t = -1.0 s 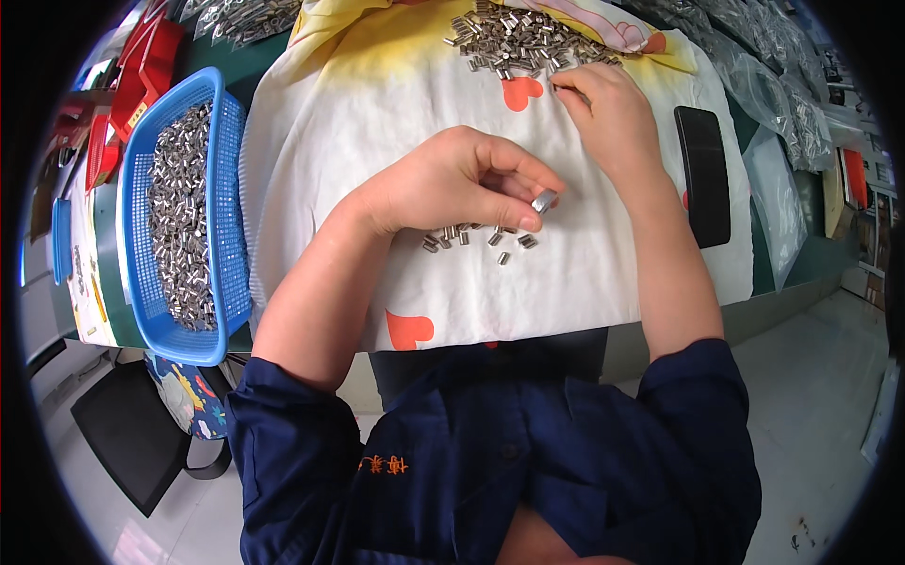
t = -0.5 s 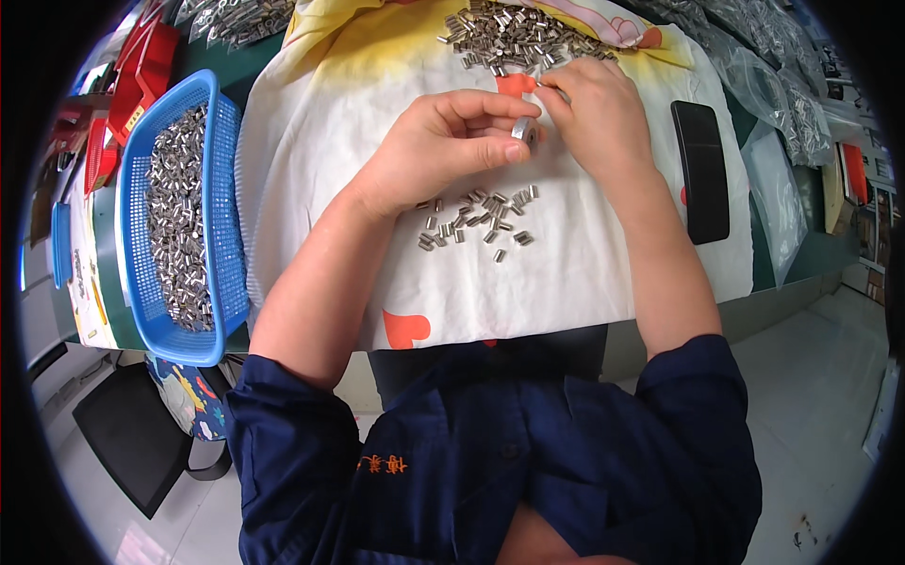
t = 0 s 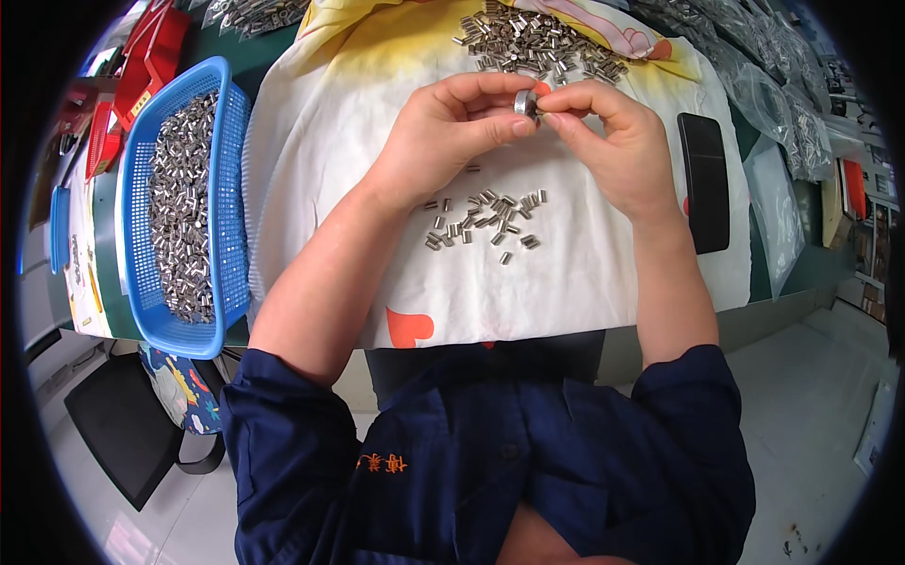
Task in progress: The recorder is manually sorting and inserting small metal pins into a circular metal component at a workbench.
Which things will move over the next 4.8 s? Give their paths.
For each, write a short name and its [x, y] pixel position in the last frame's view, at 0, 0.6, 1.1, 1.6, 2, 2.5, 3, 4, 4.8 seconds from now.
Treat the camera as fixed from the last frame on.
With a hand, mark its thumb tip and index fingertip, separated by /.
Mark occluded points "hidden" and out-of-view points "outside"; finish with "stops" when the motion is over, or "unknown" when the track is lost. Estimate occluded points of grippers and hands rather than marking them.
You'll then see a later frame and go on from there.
round silver metal ring: [526, 105] [533, 119] [530, 123] [532, 114] [531, 115] [537, 130] [516, 139] [513, 107] [523, 107]
small metal pin: [539, 110] [543, 121] [504, 172] stops
small metal pin: hidden hidden [564, 97] [541, 117] [540, 118] [547, 131] hidden hidden hidden
left hand: [527, 123]/[533, 86] [530, 139]/[536, 100] [530, 143]/[541, 103] [532, 133]/[540, 94] [531, 133]/[536, 96] [534, 149]/[541, 112] [517, 157]/[521, 122] [515, 125]/[520, 84] [526, 129]/[532, 85]
right hand: [554, 117]/[547, 106] [560, 117]/[559, 102] [574, 105]/[573, 97] [553, 125]/[557, 120] [553, 125]/[560, 124] [565, 122]/[565, 111] [566, 93]/[566, 94] [544, 116]/[538, 107] [551, 121]/[552, 118]

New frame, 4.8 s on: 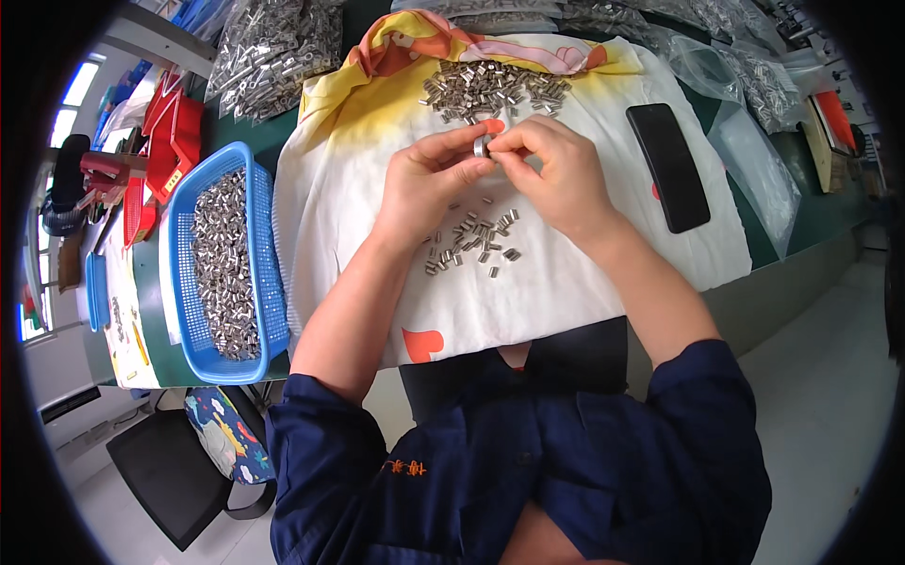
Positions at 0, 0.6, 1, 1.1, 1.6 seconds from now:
round silver metal ring: [482, 147] [489, 153] [482, 160] [489, 163] [491, 201]
left hand: [488, 164]/[486, 126] [493, 172]/[492, 133] [486, 180]/[484, 145] [492, 180]/[492, 147] [490, 220]/[499, 188]

